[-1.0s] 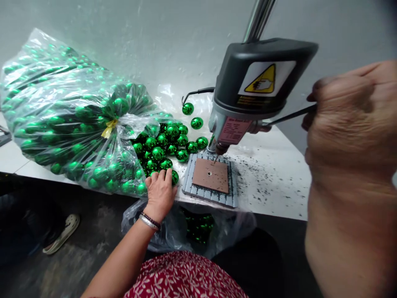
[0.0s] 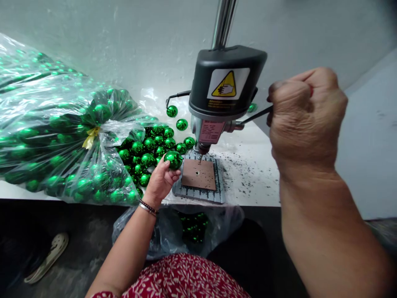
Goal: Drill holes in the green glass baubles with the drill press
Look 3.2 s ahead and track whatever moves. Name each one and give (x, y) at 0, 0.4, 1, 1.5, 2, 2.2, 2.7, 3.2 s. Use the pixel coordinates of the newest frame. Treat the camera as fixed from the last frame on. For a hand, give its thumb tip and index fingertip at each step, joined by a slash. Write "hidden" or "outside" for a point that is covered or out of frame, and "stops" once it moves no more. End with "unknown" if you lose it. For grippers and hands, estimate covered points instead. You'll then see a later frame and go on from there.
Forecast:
shiny green bauble: (173, 160) (189, 166) (196, 167) (199, 168) stops
drill press lever with red knob: (264, 113) (267, 112) (268, 113) (266, 117) (266, 120) (264, 124) (260, 131) (256, 137)
left hand: (171, 160)/(173, 155) (193, 169)/(189, 161) (199, 174)/(194, 158) (203, 176)/(197, 158) stops
right hand: (288, 78)/(275, 96) (290, 76)/(284, 97) (283, 79)/(288, 97) (279, 91)/(279, 105) (279, 100)/(274, 110) (277, 109)/(274, 117) (271, 125)/(274, 129) (266, 137)/(269, 140)

